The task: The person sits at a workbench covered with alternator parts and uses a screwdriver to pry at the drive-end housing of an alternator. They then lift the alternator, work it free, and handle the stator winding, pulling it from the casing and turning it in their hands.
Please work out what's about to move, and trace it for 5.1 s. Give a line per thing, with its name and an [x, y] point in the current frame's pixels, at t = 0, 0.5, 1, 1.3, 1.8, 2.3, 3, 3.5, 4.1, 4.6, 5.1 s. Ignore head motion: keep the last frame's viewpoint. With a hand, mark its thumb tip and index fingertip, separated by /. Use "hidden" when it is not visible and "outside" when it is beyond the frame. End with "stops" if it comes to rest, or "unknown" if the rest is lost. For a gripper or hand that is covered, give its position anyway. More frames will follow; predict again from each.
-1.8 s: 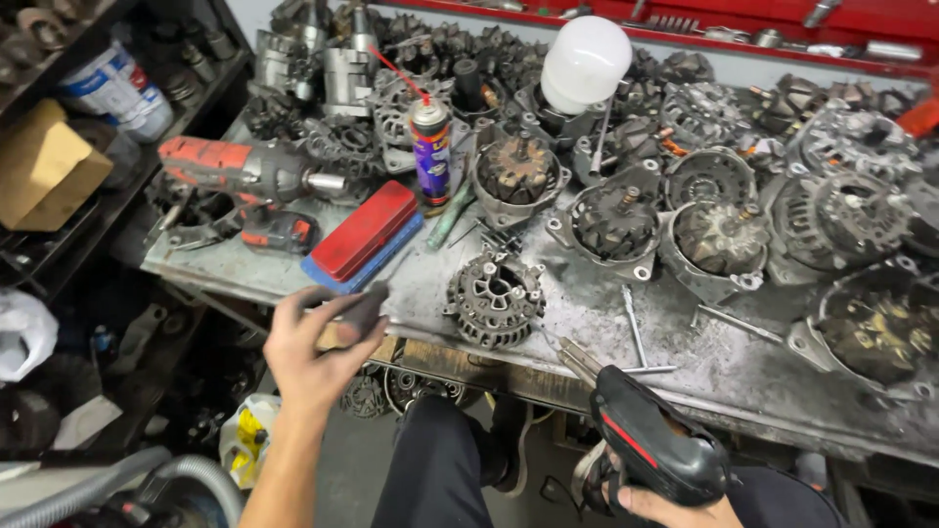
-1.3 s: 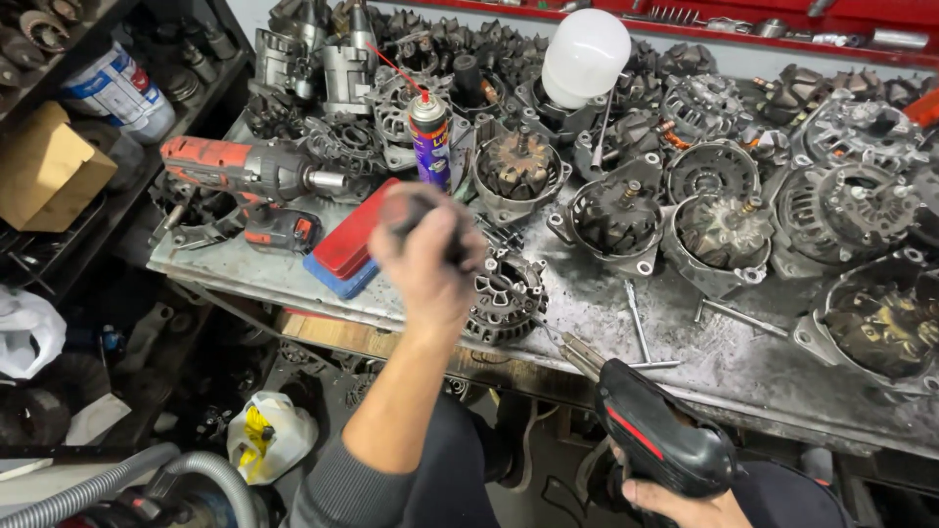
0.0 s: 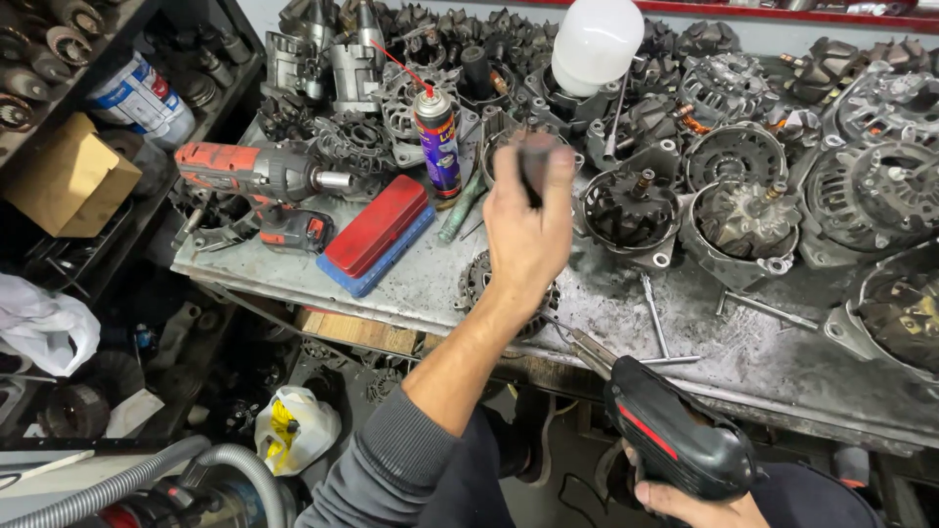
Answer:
black-handled flat screwdriver: [537, 167] [582, 186] [568, 186] [570, 192] [506, 162] [531, 168] [478, 221] [451, 233] [472, 236] [490, 232] [551, 182]
black soldering gun with red label: [675, 428] [677, 431] [637, 431] [663, 433] [680, 430] [681, 422] [675, 415] [671, 424] [674, 425] [673, 422] [667, 419]
left hand: [562, 158]/[549, 147] [613, 204]/[615, 166] [575, 149]/[590, 171] [573, 158]/[589, 181] [526, 136]/[541, 156] [558, 152]/[567, 153] [454, 182]/[478, 185] [417, 201]/[446, 205] [442, 209]/[472, 212] [519, 213]/[515, 202] [576, 171]/[586, 186]
right hand: [646, 498]/[636, 432] [649, 500]/[637, 443] [619, 502]/[613, 448] [635, 506]/[624, 439] [649, 495]/[641, 429] [650, 489]/[644, 417] [644, 481]/[632, 408] [640, 487]/[629, 433] [638, 490]/[628, 428] stops

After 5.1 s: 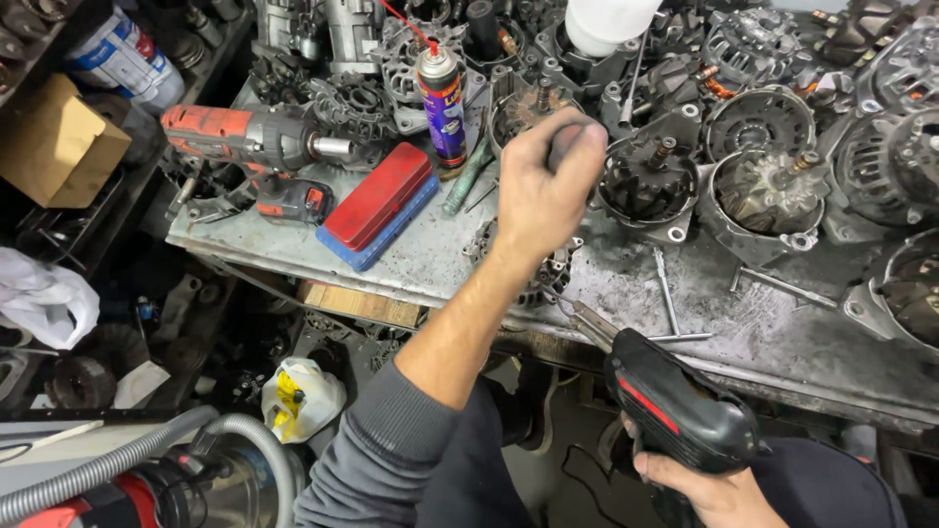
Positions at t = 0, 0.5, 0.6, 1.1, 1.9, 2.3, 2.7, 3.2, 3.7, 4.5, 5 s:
black-handled flat screwdriver: [565, 150] [543, 129] [563, 143] [558, 154] [426, 313] [432, 363] [437, 365] [437, 358] [432, 352] stops
left hand: [594, 138]/[603, 154] [576, 109]/[581, 128] [597, 121]/[586, 128] [597, 130]/[568, 125] [412, 326]/[373, 317] [413, 402]/[404, 373] [419, 403]/[410, 376] [422, 396]/[415, 357] [420, 387]/[418, 346] [420, 385]/[421, 341] [420, 378]/[423, 336]
right hand: [643, 469]/[634, 407] [639, 468]/[630, 410] [638, 466]/[632, 406] [636, 466]/[632, 406] [642, 468]/[636, 411] [647, 473]/[643, 402] [648, 464]/[647, 378] [647, 467]/[642, 390] [641, 464]/[640, 388] [646, 468]/[642, 393] [646, 474]/[642, 418]

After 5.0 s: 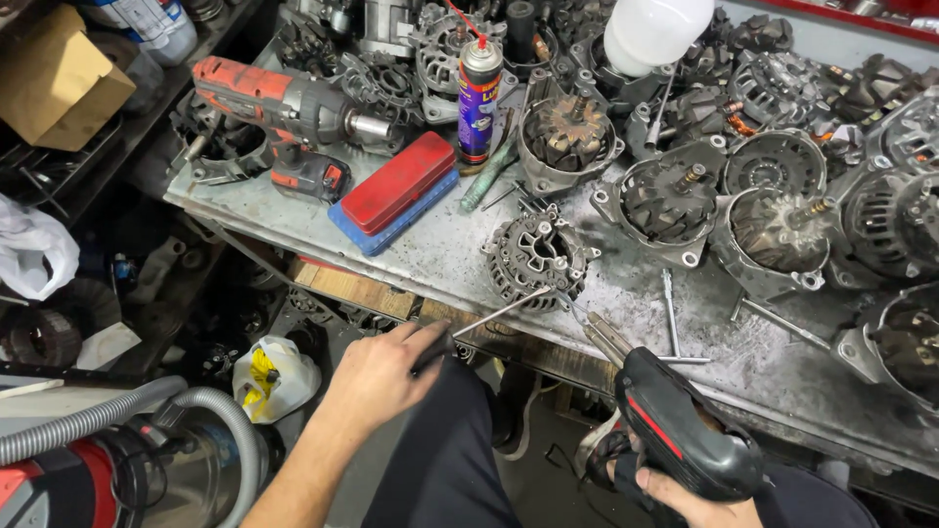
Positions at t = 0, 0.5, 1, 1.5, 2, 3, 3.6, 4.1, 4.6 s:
black-handled flat screwdriver: [452, 337] [467, 339] [471, 344] [477, 340] [487, 353] [488, 348] [482, 354] [481, 348] [474, 355]
black soldering gun with red label: [685, 425] [703, 425] [702, 421] [701, 417] [698, 419] [673, 418] [691, 421] [707, 414] [714, 417]
left hand: [433, 364]/[440, 323] [454, 362]/[460, 343] [458, 369]/[457, 346] [457, 371]/[463, 317] [479, 378]/[487, 355] [480, 375]/[481, 348] [467, 383]/[479, 349] [471, 373]/[487, 355] [464, 382]/[475, 352]
right hand: [643, 483]/[645, 429] [658, 483]/[663, 418] [658, 479]/[660, 418] [652, 473]/[656, 412] [653, 477]/[659, 421] [641, 486]/[644, 445] [655, 481]/[650, 430] [664, 480]/[667, 414] [666, 478]/[671, 413]

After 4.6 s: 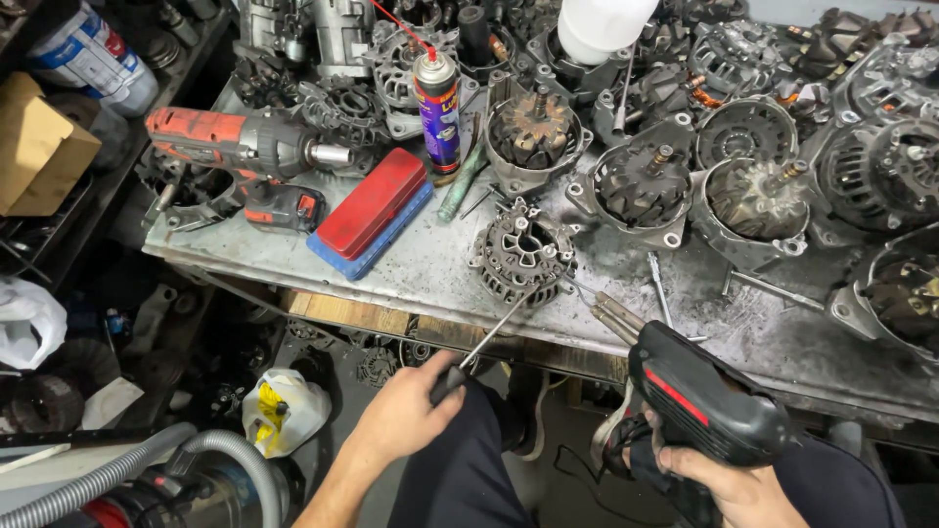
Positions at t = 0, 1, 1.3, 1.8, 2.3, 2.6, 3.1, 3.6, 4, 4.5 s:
black-handled flat screwdriver: [461, 368] [484, 264] [460, 289] [472, 374] [486, 383] [494, 385] [510, 386] [510, 387] [521, 387] [521, 384]
black soldering gun with red label: [704, 396] [697, 385] [714, 394] [699, 388] [707, 384] [709, 385] [709, 385] [717, 385] stops
left hand: [454, 397]/[461, 365] [530, 310]/[473, 259] [480, 312]/[460, 297] [475, 402]/[471, 381] [491, 411]/[474, 381] [499, 414]/[489, 385] [516, 413]/[504, 391] [516, 414]/[502, 388] [528, 411]/[527, 406] [527, 409]/[520, 395]
right hand: [666, 463]/[662, 397] [666, 453]/[656, 394] [677, 465]/[672, 391] [667, 460]/[652, 396] [675, 450]/[661, 376] [676, 454]/[663, 377] [672, 452]/[658, 377] [683, 455]/[671, 373] [693, 448]/[672, 367] [684, 453]/[667, 373]

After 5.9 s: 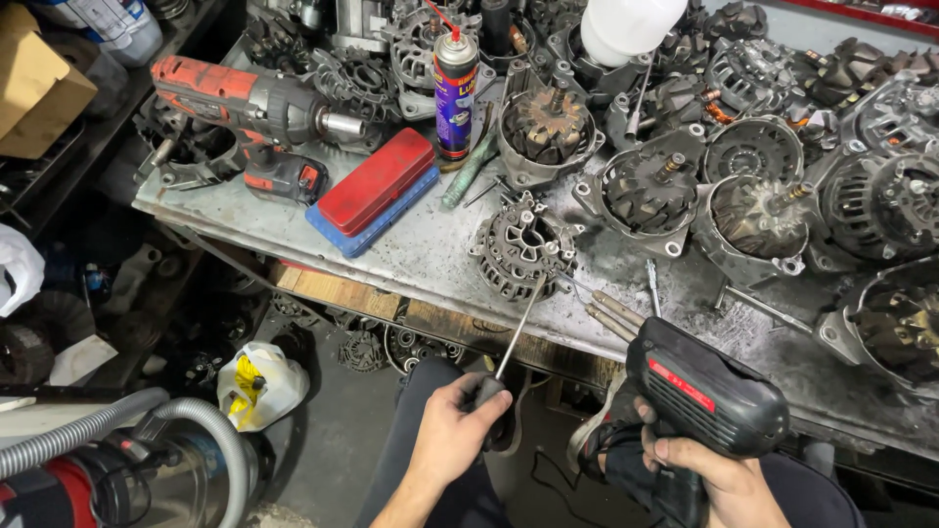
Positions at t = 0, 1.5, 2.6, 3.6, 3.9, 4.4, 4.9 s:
black-handled flat screwdriver: [497, 377] [496, 380] [485, 356] [485, 359] [484, 358] [470, 364] [415, 306]
black soldering gun with red label: [704, 390] [685, 402] [707, 393] [699, 393] [704, 397] [677, 403] [614, 372]
left hand: [501, 400]/[502, 396] [501, 403]/[496, 393] [488, 372]/[489, 375] [488, 365]/[491, 372] [483, 360]/[493, 375] [470, 387]/[454, 375] [430, 316]/[410, 305]
right hand: [663, 455]/[662, 372] [651, 464]/[641, 411] [666, 460]/[665, 378] [660, 456]/[646, 398] [660, 456]/[652, 414] [655, 461]/[667, 429] [623, 416]/[642, 338]

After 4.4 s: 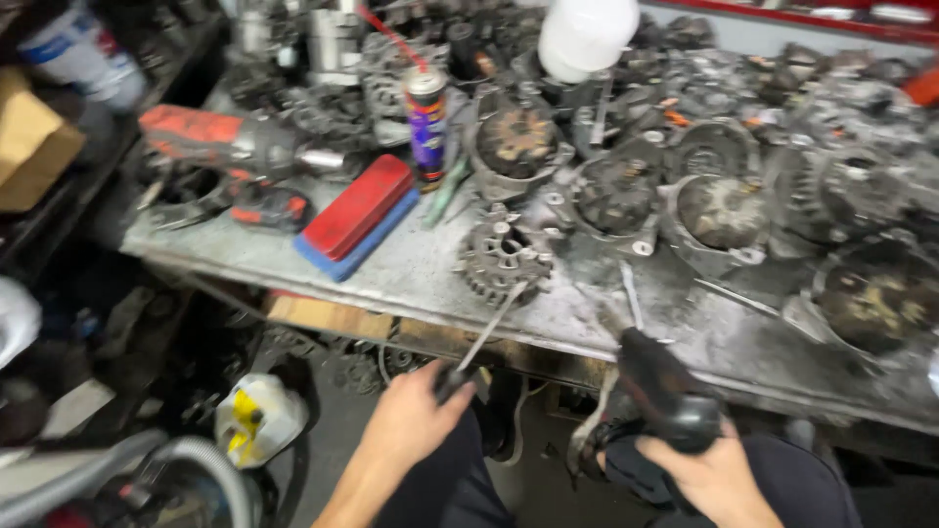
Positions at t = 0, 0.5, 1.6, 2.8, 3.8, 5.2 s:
black-handled flat screwdriver: [461, 370] [406, 319] [410, 262] stops
black soldering gun with red label: [665, 392] [603, 368] [581, 306] stops
slotted alternator housing with stator: [503, 258] [503, 258] [503, 258] [494, 252] [486, 260] [462, 343]
left hand: [465, 393]/[449, 384] [421, 330]/[402, 322] [452, 281]/[450, 273] [477, 237]/[422, 220] [478, 237]/[466, 245] [373, 346]/[426, 319]
right hand: [649, 450]/[658, 417] [615, 409]/[624, 332] [566, 335]/[624, 292] [648, 317]/[663, 276] [644, 317]/[658, 290] [552, 357]/[504, 323]

